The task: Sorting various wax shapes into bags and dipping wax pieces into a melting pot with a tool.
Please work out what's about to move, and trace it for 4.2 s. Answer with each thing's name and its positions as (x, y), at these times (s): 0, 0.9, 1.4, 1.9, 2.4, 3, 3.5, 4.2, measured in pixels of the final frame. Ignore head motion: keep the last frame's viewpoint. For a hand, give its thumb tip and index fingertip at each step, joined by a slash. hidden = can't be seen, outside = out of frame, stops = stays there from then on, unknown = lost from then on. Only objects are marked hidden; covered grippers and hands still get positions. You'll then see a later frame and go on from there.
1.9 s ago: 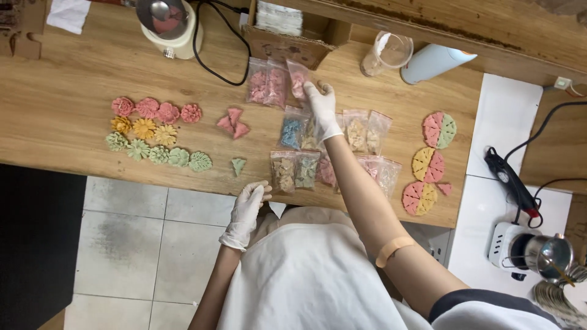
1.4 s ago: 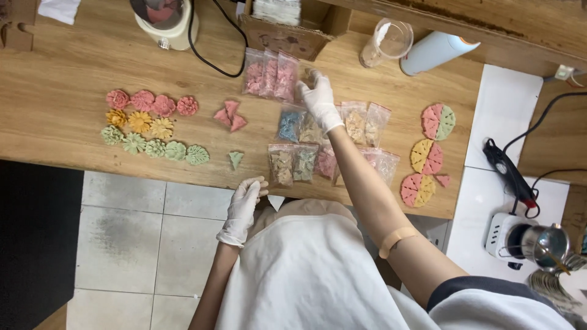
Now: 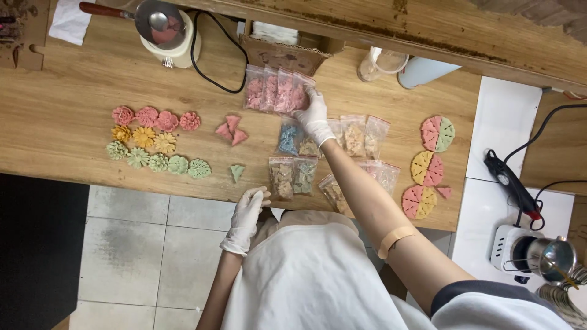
bag of pink wax pieces: (369, 171) (376, 171) (314, 90) (312, 86) (316, 93) (309, 98) stops
bag of blue wax pieces: (288, 138) (288, 138) (288, 138) (288, 138) (288, 138) (288, 138) (283, 131) (375, 153)
left hand: (259, 193)/(263, 189) (282, 189)/(285, 188) (259, 198)/(263, 193) (273, 184)/(276, 180) (267, 186)/(270, 183) (267, 180)/(266, 177) (253, 135)/(243, 105) (237, 154)/(237, 125)
right hand: (291, 112)/(305, 83) (361, 179)/(381, 168) (304, 100)/(324, 82) (315, 101)/(315, 81) (316, 113)/(315, 93) (321, 118)/(326, 102) (272, 160)/(270, 130) (363, 169)/(364, 164)

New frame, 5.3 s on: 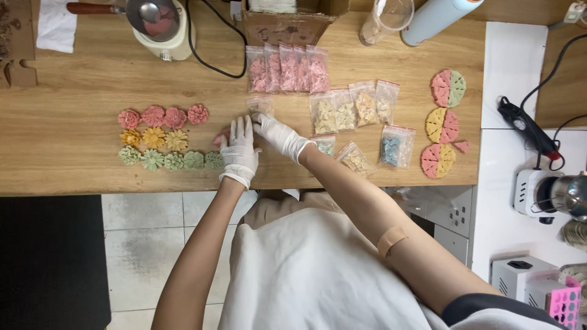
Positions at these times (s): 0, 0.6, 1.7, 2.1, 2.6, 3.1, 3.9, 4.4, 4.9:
bag of cream wax pieces: (323, 114) (320, 115) (274, 115) (269, 108) (267, 110) (266, 106) (268, 108) (266, 117) (266, 117)
bag of cream wax pieces: (343, 111) (343, 111) (340, 113) (287, 112) (286, 119) (286, 116) (281, 107) (279, 115) (279, 115)
bag of pale orange wax pieces: (365, 105) (365, 105) (365, 105) (365, 105) (364, 112) (347, 115) (301, 110) (297, 115) (292, 110)
bag of tan wax pieces: (353, 159) (353, 159) (353, 159) (353, 159) (353, 159) (353, 159) (353, 159) (355, 156) (303, 114)
left hand: (260, 152)/(246, 117) (257, 138)/(269, 121) (278, 140)/(282, 115) (275, 142)/(284, 109) (283, 144)/(283, 115) (283, 144)/(283, 114) (289, 151)/(298, 112) (288, 138)/(299, 119) (295, 148)/(303, 112)
right hand: (261, 135)/(250, 124) (312, 131)/(327, 106) (336, 122)/(344, 110) (286, 128)/(282, 112) (351, 128)/(363, 107) (339, 122)/(347, 107) (296, 139)/(293, 128) (352, 174)/(354, 148) (301, 128)/(308, 113)

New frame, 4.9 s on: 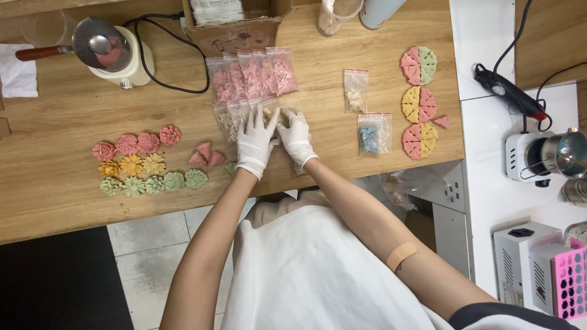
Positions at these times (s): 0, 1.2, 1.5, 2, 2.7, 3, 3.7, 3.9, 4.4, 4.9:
bag of blue wax pieces: (370, 136) (370, 136) (370, 136) (379, 125) (370, 130) (300, 147) (296, 144) (287, 146) (295, 162) (295, 162)
bag of small whitish bits: (385, 134) (385, 134) (385, 134) (389, 121) (379, 125) (307, 140) (300, 137) hidden hidden hidden
bag of pale orange wax pieces: (260, 107) (262, 120) stops
bag of ivory wax pieces: (356, 92) (286, 108) (292, 115) stops
bag of green wax pieces: (299, 166) (299, 166) (299, 166) (305, 148) (287, 158) (281, 156) (278, 153) (277, 163) stops
green wax tree: (230, 169) (230, 169) (230, 169) (230, 169) (230, 169) (230, 169) (230, 169) (230, 169) (236, 158) (331, 151)
bunch of pink wax trees: (206, 157) (206, 157) (206, 157) (206, 157) (206, 157) (206, 157) (206, 157) (206, 157) (217, 138) (233, 138)
left hand: (276, 146)/(276, 108) (276, 140)/(268, 103) (287, 142)/(277, 113) (312, 154)/(292, 144) (295, 167)/(275, 156) (287, 163)/(278, 150) (290, 172)/(271, 149) (258, 175)/(248, 159) (227, 144)/(215, 126) (241, 130)/(237, 127)
right hand: (278, 125)/(282, 108) (286, 125)/(290, 104) (321, 121)/(332, 107) (368, 133)/(379, 119) (356, 139)/(381, 125) (299, 157)/(309, 133) (293, 157)/(307, 130) (281, 151)/(286, 127) (236, 164)/(236, 152) (326, 158)/(333, 143)

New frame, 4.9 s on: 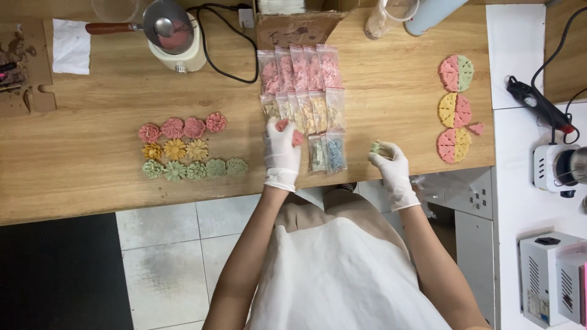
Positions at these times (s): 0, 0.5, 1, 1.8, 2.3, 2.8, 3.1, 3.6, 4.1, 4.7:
green wax tree: (376, 148) (398, 141) (415, 126) (418, 119) (409, 132) (407, 119) stops
bunch of pink wax trees: (288, 131) (383, 133) (388, 127) (411, 134) stops
pink wax tree: (476, 128) (476, 128) (476, 128) (483, 134) (472, 132) (441, 109) (432, 109) (439, 119) (436, 118) (431, 120)
left hand: (294, 124)/(289, 121) (373, 137)/(375, 138) (369, 134)/(369, 116) (408, 140)/(406, 110) (408, 134)/(406, 110) (411, 128)/(402, 107) (410, 128)/(399, 117) (409, 131)/(401, 110) (411, 131)/(402, 109) (406, 124)/(398, 115)
right hand: (370, 155)/(376, 141) (394, 149)/(399, 133) (412, 136)/(411, 120) (476, 144)/(483, 124) (469, 139)/(474, 123) (436, 118)/(442, 105) (429, 118)/(435, 105) (436, 129)/(440, 113) (433, 128)/(437, 111) (430, 127)/(429, 114)

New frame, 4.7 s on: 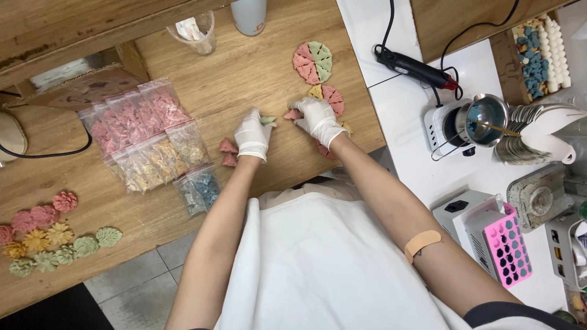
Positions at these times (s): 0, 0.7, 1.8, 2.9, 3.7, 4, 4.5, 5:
pink wax tree: (237, 153) (237, 153) (237, 153) (240, 157) (291, 134) (287, 132) (289, 127) (287, 126)
left hand: (273, 124)/(261, 118) (273, 129)/(265, 116) (273, 131)/(265, 117) (222, 170)/(212, 165) (290, 140)/(279, 124) (284, 138)/(274, 121) (282, 131)/(275, 116) (283, 130)/(278, 119)
right hand: (297, 122)/(292, 108) (296, 124)/(292, 104) (298, 124)/(294, 105) (248, 159)/(238, 146) (294, 141)/(296, 132) (290, 137)/(288, 128) (291, 134)/(293, 118) (293, 129)/(291, 122)

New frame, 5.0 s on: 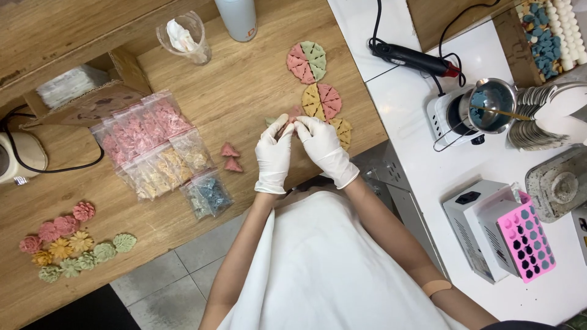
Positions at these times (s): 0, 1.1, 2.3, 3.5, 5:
left hand: (289, 127)/(285, 116) (289, 126)/(294, 111) (287, 131)/(291, 118) (255, 142)/(257, 132) (314, 157)/(318, 135)
right hand: (298, 125)/(297, 118) (303, 127)/(304, 114) (303, 129)/(303, 125) (299, 126)/(299, 127) (367, 174)/(359, 174)

